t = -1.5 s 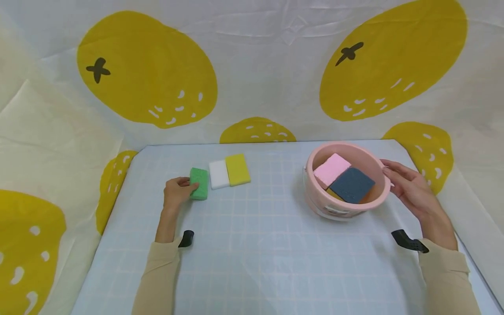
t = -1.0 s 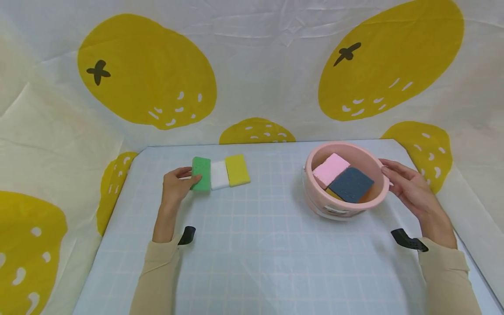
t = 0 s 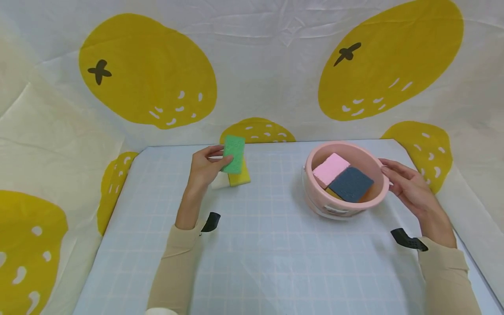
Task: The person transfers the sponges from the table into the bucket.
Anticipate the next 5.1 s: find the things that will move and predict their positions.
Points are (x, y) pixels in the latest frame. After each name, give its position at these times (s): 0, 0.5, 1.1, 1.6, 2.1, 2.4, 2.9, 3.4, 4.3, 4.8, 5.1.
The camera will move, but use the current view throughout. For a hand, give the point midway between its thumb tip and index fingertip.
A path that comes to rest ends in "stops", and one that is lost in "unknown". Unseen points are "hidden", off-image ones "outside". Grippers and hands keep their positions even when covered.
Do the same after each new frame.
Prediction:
green sponge: (233, 154) (259, 148) (291, 144) (318, 148) (338, 158) (340, 162) (339, 162) (334, 165) stops
left hand: (227, 152) (254, 144) (287, 140) (313, 145) (335, 153) (340, 158) (338, 159) (328, 153) (284, 151) (261, 153) (247, 155)

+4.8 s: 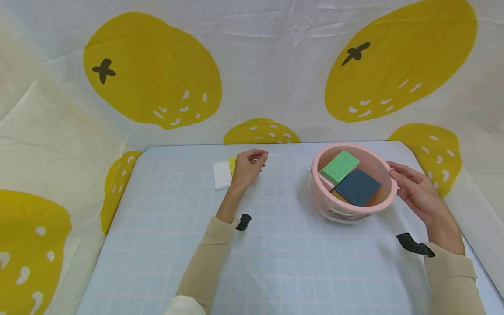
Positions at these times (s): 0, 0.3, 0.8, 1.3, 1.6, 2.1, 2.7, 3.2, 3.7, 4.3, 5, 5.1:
white sponge: (222, 175) (222, 175) (222, 174) (222, 174) (221, 173) (223, 173) (226, 172) (225, 171) (233, 160) (257, 150) (297, 144) (302, 144)
left hand: (266, 154) (252, 156) (231, 162) (216, 171) (213, 175) (214, 175) (218, 173) (215, 170) (225, 160) (248, 149) (288, 141) (294, 141)

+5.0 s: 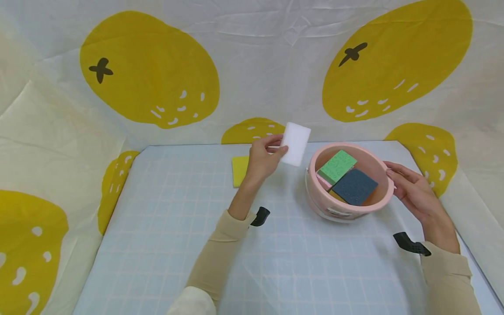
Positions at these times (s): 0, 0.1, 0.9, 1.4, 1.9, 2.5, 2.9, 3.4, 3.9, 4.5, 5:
white sponge: (295, 144) (300, 143) (346, 161) (369, 177) (365, 181) stops
left hand: (286, 141) (291, 140) (339, 155) (362, 172) (359, 179) (343, 162) (327, 155) (308, 152) (289, 153) (260, 157) (243, 163)

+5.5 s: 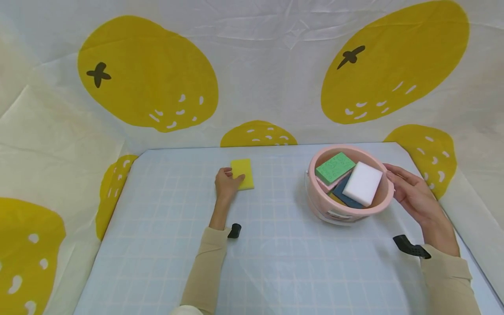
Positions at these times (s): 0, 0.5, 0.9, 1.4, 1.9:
yellow sponge: (243, 174) (243, 174) (243, 174) (248, 172) (260, 160)
left hand: (236, 173) (237, 175) (236, 174) (240, 169) (251, 158)

